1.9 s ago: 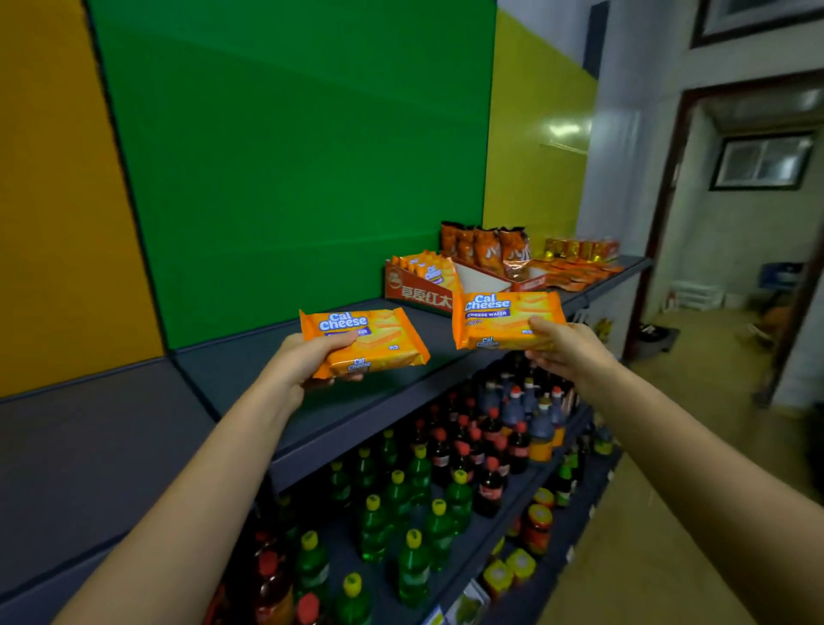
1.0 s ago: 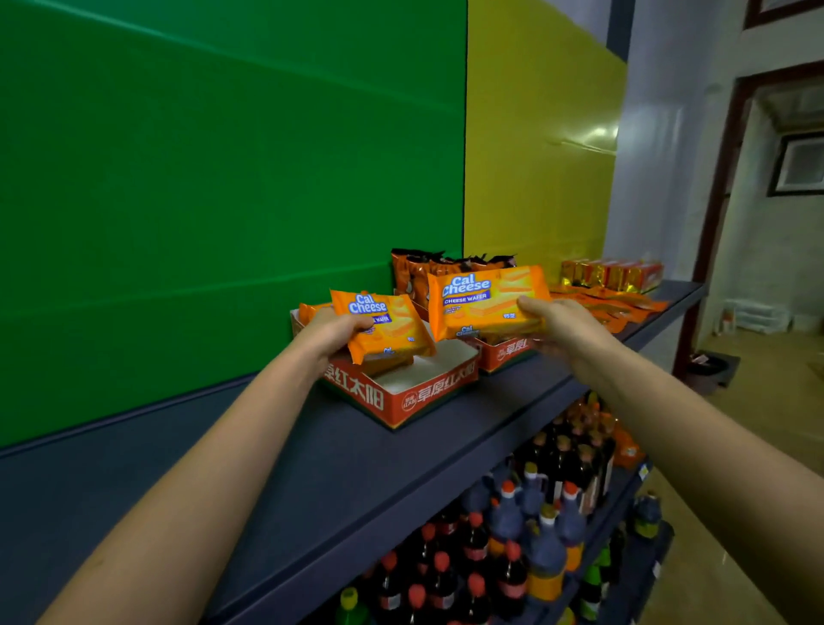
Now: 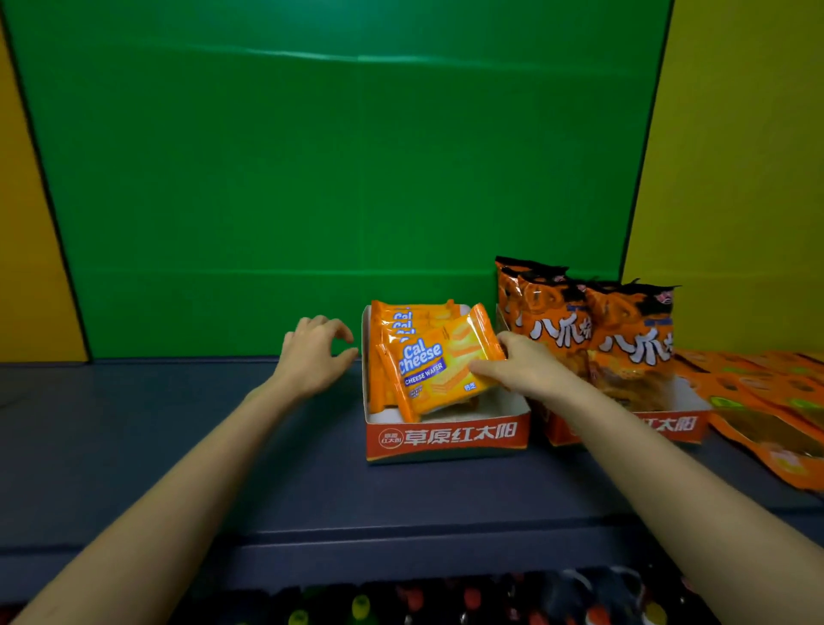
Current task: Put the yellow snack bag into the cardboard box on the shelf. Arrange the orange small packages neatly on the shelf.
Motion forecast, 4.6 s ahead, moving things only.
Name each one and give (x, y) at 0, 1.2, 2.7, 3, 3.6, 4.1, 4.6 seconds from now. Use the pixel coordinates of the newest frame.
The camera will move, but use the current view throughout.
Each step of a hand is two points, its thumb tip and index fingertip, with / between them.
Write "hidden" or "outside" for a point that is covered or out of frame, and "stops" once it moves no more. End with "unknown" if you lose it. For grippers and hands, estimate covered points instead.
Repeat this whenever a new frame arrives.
left hand: (356, 344)/(348, 334) outside outside outside outside outside outside
right hand: (465, 361)/(475, 348) outside outside outside outside outside outside

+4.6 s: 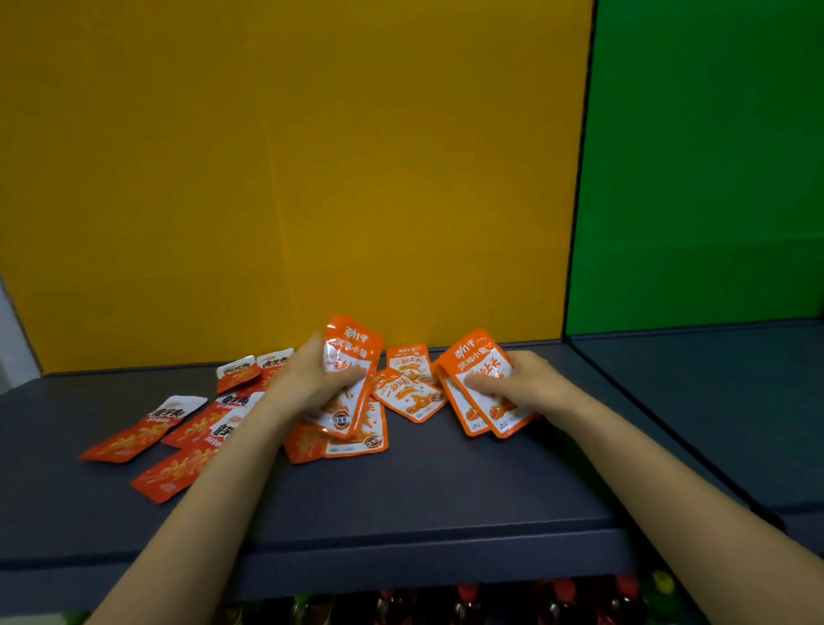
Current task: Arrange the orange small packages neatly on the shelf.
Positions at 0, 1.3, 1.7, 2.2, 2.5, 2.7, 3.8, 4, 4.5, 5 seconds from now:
small orange snack packet: (461, 402) (623, 357) stops
small orange snack packet: (488, 381) (644, 348) (645, 347) (658, 348) (674, 351) stops
small orange snack packet: (363, 390) (607, 354) (626, 358) (626, 356) (633, 361) (641, 361) (706, 349) (708, 347) (721, 343) (721, 343)
small orange snack packet: (344, 375) (605, 347) (625, 349) (627, 352) (629, 354) (644, 356) (673, 389) (674, 393) (682, 390) (682, 390)
left hand: (366, 364)/(348, 355) (610, 334)/(609, 336) (627, 335)/(628, 334) (629, 337)/(632, 339) (625, 340)/(629, 341) (651, 342)/(635, 343) (679, 384)/(643, 372) (681, 384)/(627, 360) (591, 342)/(570, 341) (369, 387)/(346, 387)
right hand: (465, 378)/(479, 382) (635, 342)/(642, 349) (646, 337)/(645, 344) (669, 332)/(679, 337) (673, 314)/(676, 324) (652, 327)/(659, 353) (726, 331)/(725, 337) (729, 325)/(728, 326) (643, 312)/(631, 314) (426, 367)/(432, 366)

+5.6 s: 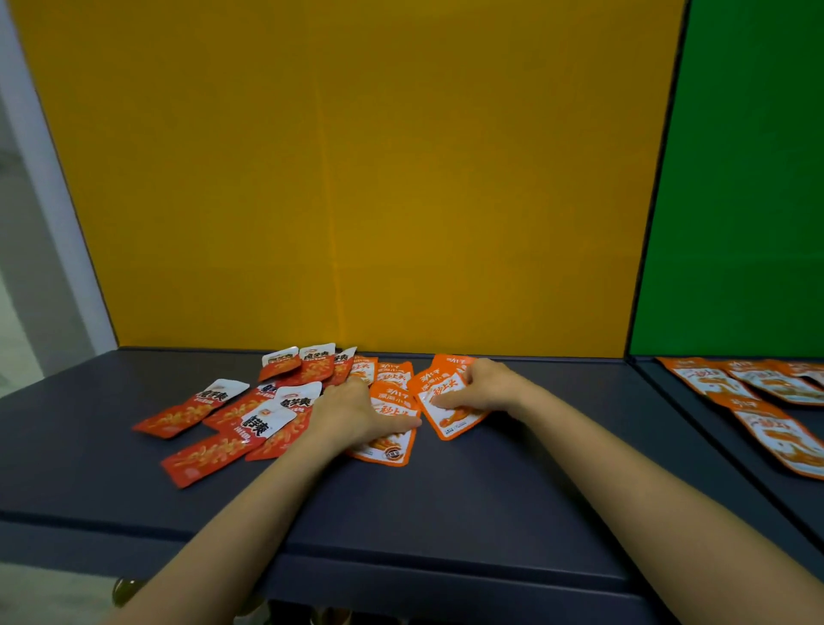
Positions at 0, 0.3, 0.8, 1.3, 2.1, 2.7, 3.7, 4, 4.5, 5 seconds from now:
small orange snack packet: (451, 367) (451, 367) (434, 390) (441, 383) (452, 367) (495, 345) outside outside outside outside
small orange snack packet: (445, 402) (467, 363) (457, 384) (465, 382) (474, 372) (534, 348) outside outside outside outside
small orange snack packet: (394, 374) (394, 374) (394, 374) (410, 399) (435, 422) (449, 422) outside outside outside outside
small orange snack packet: (362, 370) (370, 377) (384, 390) (397, 402) (381, 425) (395, 429) (741, 437) (775, 468) (792, 476) outside
small orange snack packet: (388, 425) (386, 391) (380, 376) (397, 383) (409, 397) (414, 386) (727, 379) (763, 406) (785, 413) outside
left hand: (418, 413)/(364, 395) (404, 377)/(369, 360) (396, 363)/(353, 353) (414, 373)/(370, 361) (435, 391)/(390, 351) (440, 389)/(405, 347) (754, 367)/(735, 367) (783, 394)/(769, 395) (802, 398)/(787, 399) outside
right hand: (431, 398)/(460, 392) (458, 358)/(465, 365) (447, 376)/(485, 361) (453, 384)/(476, 379) (461, 374)/(476, 374) (514, 345)/(520, 342) outside outside outside outside

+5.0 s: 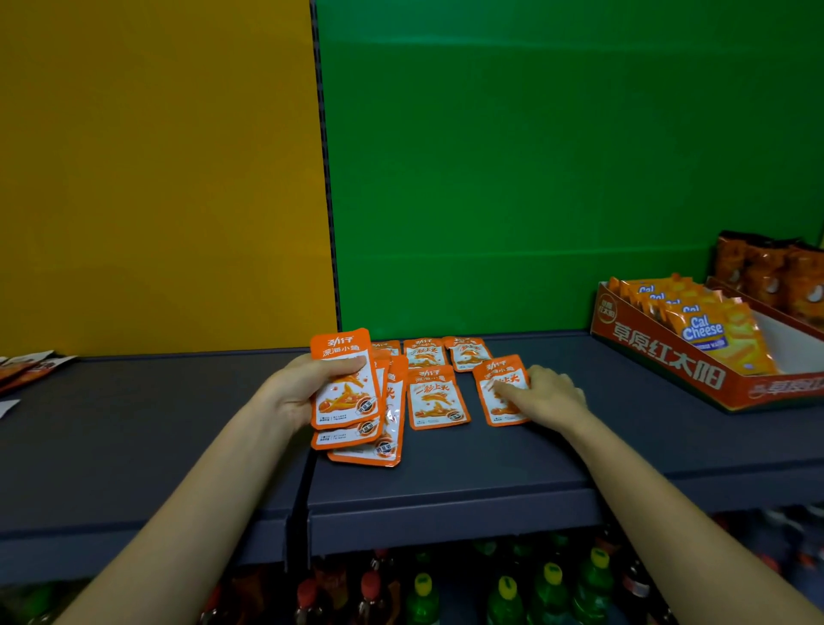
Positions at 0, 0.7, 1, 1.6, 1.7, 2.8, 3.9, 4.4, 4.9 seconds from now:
small orange snack packet: (382, 423) (406, 443) (386, 446) (383, 459) stops
small orange snack packet: (354, 430) (363, 455) (310, 450) (335, 461) (360, 454) (522, 433) (525, 441) (516, 444) (516, 444)
small orange snack packet: (344, 379) (343, 401) (277, 413) (303, 413) (329, 410) (452, 434) (453, 446) stops
left hand: (371, 366)/(363, 366) (371, 384)/(365, 382) (305, 392)/(299, 401) (333, 391)/(329, 398) (359, 389)/(353, 392) (453, 395)/(436, 398) (419, 374)/(393, 374) (140, 408)/(141, 398) outside
right hand: (494, 379)/(519, 385) (402, 394)/(429, 424) (406, 398)/(425, 432) (387, 398)/(415, 433) (394, 391)/(407, 442) (536, 395)/(538, 428) (519, 390)/(528, 394) (229, 412)/(230, 400) outside

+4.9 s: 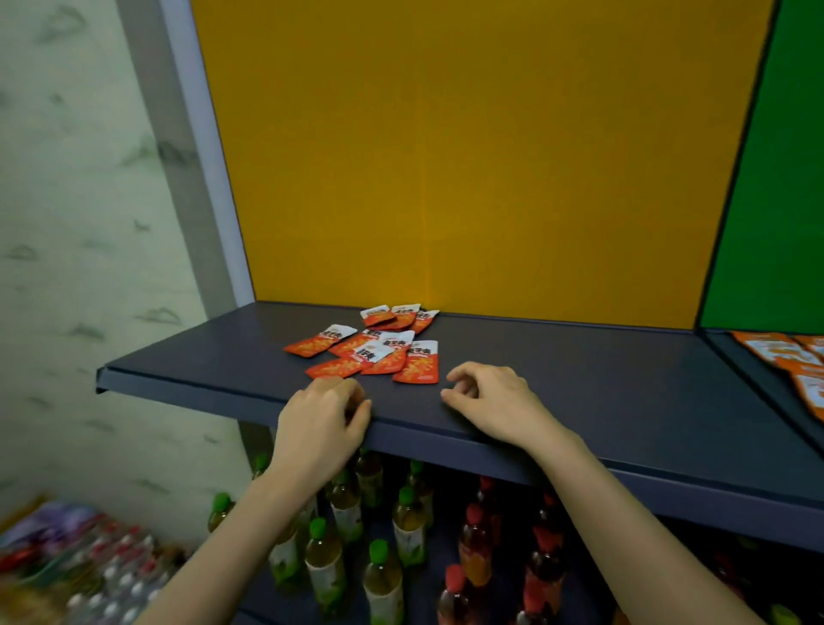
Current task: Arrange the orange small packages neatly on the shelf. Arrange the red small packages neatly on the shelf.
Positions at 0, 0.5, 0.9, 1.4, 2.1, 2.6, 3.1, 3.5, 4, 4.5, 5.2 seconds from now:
small red and white snack packet: (418, 362) (418, 362) (419, 374) (421, 372) (421, 370) (415, 379) (499, 365) outside outside outside outside
small red and white snack packet: (390, 353) (390, 354) (392, 356) (403, 352) (422, 342) (427, 349) (546, 356) outside outside outside outside
small red and white snack packet: (348, 361) (351, 363) (351, 361) (366, 363) (395, 358) (396, 362) (448, 350) (687, 377) outside outside outside
small red and white snack packet: (319, 340) (328, 337) (340, 339) (348, 349) (373, 360) (379, 359) (427, 358) (632, 389) outside outside outside
small red and white snack packet: (354, 343) (354, 343) (354, 343) (377, 332) hidden hidden (469, 340) (743, 374) outside outside hidden
left hand: (369, 393)/(364, 397) (345, 353)/(311, 336) (361, 348)/(322, 324) (367, 347)/(346, 338) (392, 347)/(394, 341) (398, 338)/(403, 326) (453, 335)/(453, 333) (702, 354)/(701, 349) outside outside outside
right hand: (437, 386)/(442, 377) (385, 339)/(432, 329) (387, 345)/(430, 327) (396, 342)/(434, 324) (405, 341)/(421, 332) (410, 341)/(423, 332) (535, 350)/(534, 344) outside outside outside outside

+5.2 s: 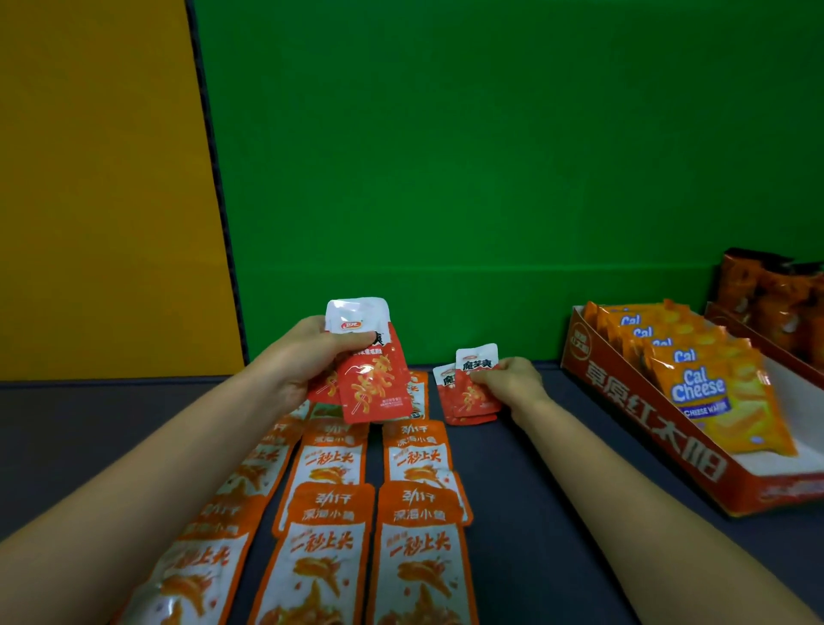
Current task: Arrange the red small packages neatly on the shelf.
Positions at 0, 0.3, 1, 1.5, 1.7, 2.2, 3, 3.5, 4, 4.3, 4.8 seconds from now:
small red and white snack packet: (455, 396) (459, 400) (480, 400) (480, 400) (480, 400) (480, 400) (480, 400) (480, 400) (480, 400) (480, 400) hidden
small red and white snack packet: (478, 379) (470, 379) (517, 373) (505, 388) (507, 387) (500, 391) (502, 391) (503, 392) (503, 392) (503, 392) hidden
small red and white snack packet: (368, 360) (380, 364) (395, 366) (397, 368) (411, 371) (419, 385) (475, 368) (551, 377) (538, 386) (536, 390) hidden
small red and white snack packet: (326, 384) (337, 391) (352, 393) (356, 395) (366, 397) (377, 405) (411, 372) (407, 375) (416, 384) (425, 388) (481, 387)
small red and white snack packet: hidden hidden hidden hidden hidden hidden (440, 371) (442, 372) (452, 383) (460, 386) (429, 370)
left hand: (380, 337)/(377, 338) (392, 342)/(389, 342) (407, 342)/(403, 343) (409, 345)/(407, 347) (422, 348)/(420, 349) (430, 363)/(426, 364) (418, 357)/(419, 364) (419, 357)/(416, 365) (428, 367)/(427, 373) (439, 371)/(432, 377) (432, 356)/(434, 365)
right hand: (470, 370)/(480, 376) (464, 371)/(476, 378) (517, 351)/(518, 360) (510, 366)/(512, 380) (512, 365)/(519, 377) (513, 357)/(527, 366) (477, 348)/(475, 351) (566, 357)/(567, 355) (560, 369)/(560, 370) (555, 348)/(550, 361) (498, 361)/(498, 373)

